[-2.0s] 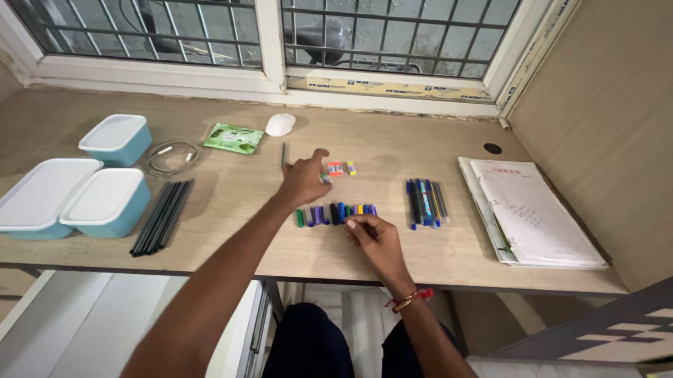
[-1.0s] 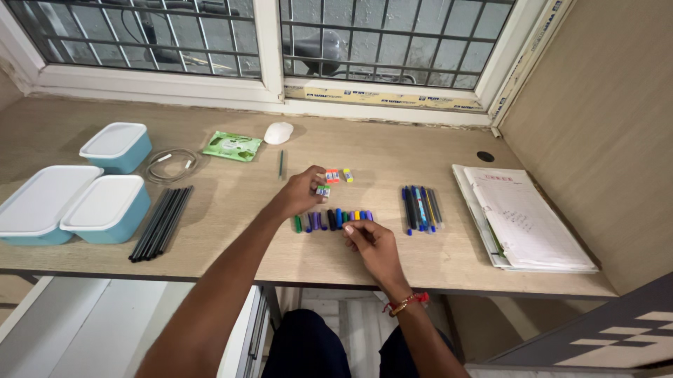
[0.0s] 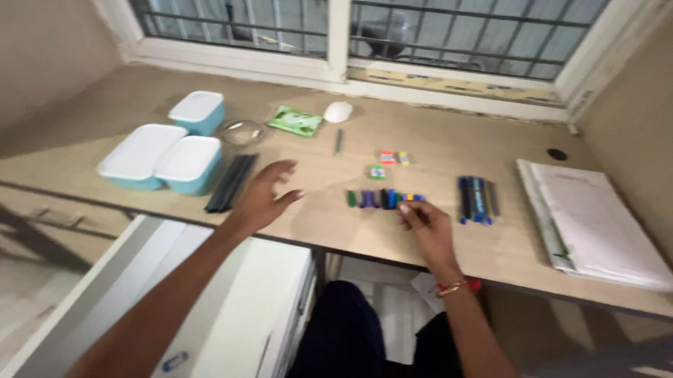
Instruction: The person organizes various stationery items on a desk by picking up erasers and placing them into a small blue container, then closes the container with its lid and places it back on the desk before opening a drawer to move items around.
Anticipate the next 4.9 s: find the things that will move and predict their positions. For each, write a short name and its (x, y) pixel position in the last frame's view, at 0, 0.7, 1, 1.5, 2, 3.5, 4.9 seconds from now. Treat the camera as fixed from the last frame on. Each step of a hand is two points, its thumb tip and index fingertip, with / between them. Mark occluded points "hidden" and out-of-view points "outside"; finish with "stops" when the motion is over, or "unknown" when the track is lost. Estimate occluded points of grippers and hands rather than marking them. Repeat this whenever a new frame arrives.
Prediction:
blue eraser: (175, 361) (171, 359) (219, 312) (309, 222) (403, 202) (376, 228) (376, 228)
pink eraser: hidden outside outside outside outside outside (362, 211)
left hand: (301, 195)/(292, 166) (183, 354)/(178, 342) (179, 359)/(179, 346) (308, 229)/(309, 216) (388, 210)/(401, 186) (173, 373)/(158, 361) (359, 215)/(371, 206)
right hand: (403, 210)/(400, 207) (402, 210)/(399, 206) (403, 210)/(399, 208) (403, 214)/(398, 205) (401, 218)/(405, 192) (431, 216)/(427, 210) (424, 221)/(418, 215)

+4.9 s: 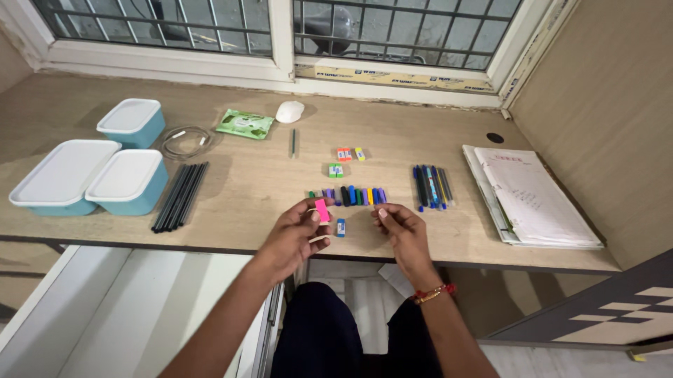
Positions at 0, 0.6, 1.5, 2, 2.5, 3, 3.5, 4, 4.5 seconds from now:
pink eraser: (322, 210) (360, 212) (362, 224) stops
white drawer with wooden front: (137, 320) (137, 320) (137, 320) (137, 320) (137, 320) (137, 320) (108, 372) (101, 368) (139, 317)
left hand: (320, 215)/(330, 204) (359, 219)/(351, 208) (300, 200)/(298, 197) (305, 205)/(304, 201) (228, 291)/(230, 270) outside outside outside (172, 344)/(76, 350)
right hand: (382, 212)/(377, 207) (363, 232)/(363, 205) (365, 232)/(359, 211) (360, 235)/(355, 218) (377, 230)/(379, 203) (387, 210)/(391, 193) (394, 213)/(389, 203) (397, 212)/(391, 206) (395, 214)/(389, 209)

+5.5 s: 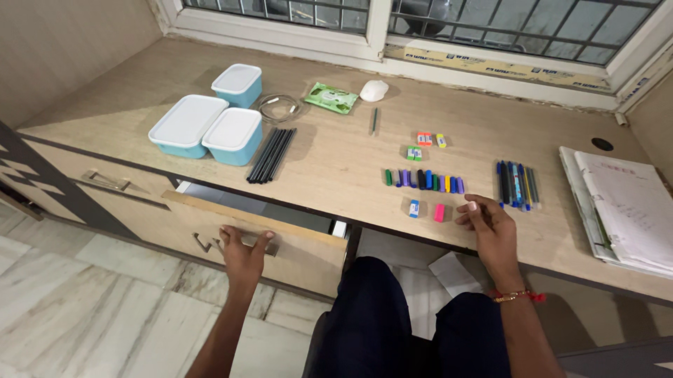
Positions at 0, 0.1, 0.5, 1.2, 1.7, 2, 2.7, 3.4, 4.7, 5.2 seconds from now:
small blue container: (241, 91) (241, 91) (241, 91) (241, 91) (241, 91) (241, 91) (241, 91) (241, 91) (245, 75) (249, 61)
small white lid: (237, 79) (237, 79) (237, 79) (237, 79) (237, 79) (237, 79) (237, 79) (237, 79) (239, 58) (242, 38)
left hand: (270, 233)/(226, 225) (271, 231)/(228, 223) (280, 220)/(235, 213) (286, 212)/(244, 207) (354, 173)/(325, 137) (365, 162)/(347, 132) (369, 164)/(357, 140) (364, 161)/(351, 139) (251, 78)/(219, 49) (256, 61)/(221, 31)

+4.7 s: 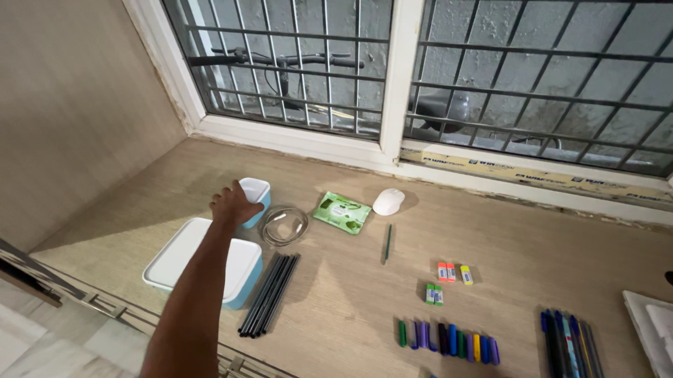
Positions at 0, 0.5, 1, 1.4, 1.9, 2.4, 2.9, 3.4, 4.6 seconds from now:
small blue container: (256, 207) (258, 199) (325, 261) (365, 321) (365, 345) (359, 350) (359, 343) (351, 341) (370, 344)
small white lid: (250, 191) (252, 179) (323, 245) (367, 307) (364, 329) (362, 341) (356, 335) (362, 324) (533, 257)
left hand: (261, 209)/(232, 181) (264, 199)/(233, 171) (333, 272)/(299, 218) (386, 332)/(343, 277) (385, 347)/(325, 300) outside/(331, 288) (353, 375)/(333, 296) outside/(325, 294) outside/(343, 303)

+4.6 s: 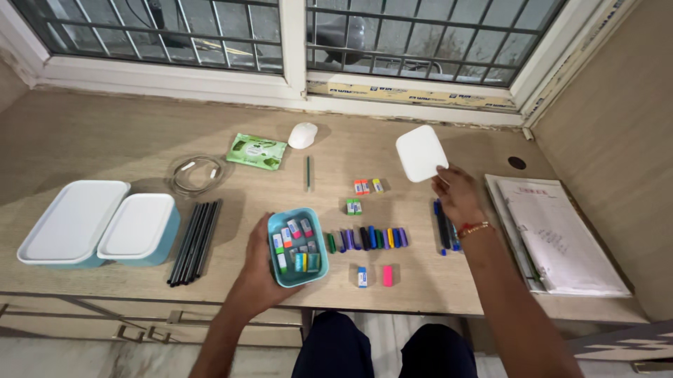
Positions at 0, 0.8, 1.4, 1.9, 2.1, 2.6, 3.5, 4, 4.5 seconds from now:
pair of green erasers: (353, 207) (353, 207) (353, 207) (353, 207) (353, 207) (353, 207) (350, 206) (348, 207) (310, 238)
small blue container: (298, 248) (300, 251) (302, 253) (308, 258) (308, 258) (309, 258) (304, 259) stops
small white lid: (422, 153) (399, 163) stops
left hand: (307, 281)/(266, 216) (312, 287)/(272, 220) (314, 296)/(278, 220) (317, 309)/(281, 222) (316, 310)/(281, 223) (318, 311)/(282, 223) (313, 303)/(278, 223) stops
right hand: (440, 168)/(440, 166) (411, 174)/(418, 170) (387, 257)/(390, 240) (362, 287)/(363, 266) (367, 283)/(372, 261) (359, 290)/(363, 263) (356, 217)/(349, 197) (351, 216)/(342, 202) (311, 255)/(308, 222)

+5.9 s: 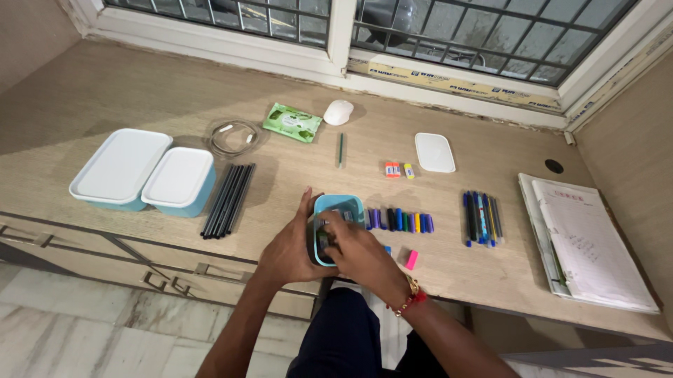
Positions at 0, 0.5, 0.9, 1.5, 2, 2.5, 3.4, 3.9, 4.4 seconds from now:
pink eraser: (411, 259) (411, 259) (411, 259) (411, 259) (416, 248) (345, 219) (340, 225) (344, 223) (349, 221)
right hand: (328, 249)/(323, 212) (332, 247)/(317, 216) (335, 247)/(317, 217) (414, 249)/(418, 225) (415, 259)/(416, 234) (349, 229)/(342, 209) (352, 229)/(338, 218) (353, 227)/(347, 223) (354, 232)/(352, 217)

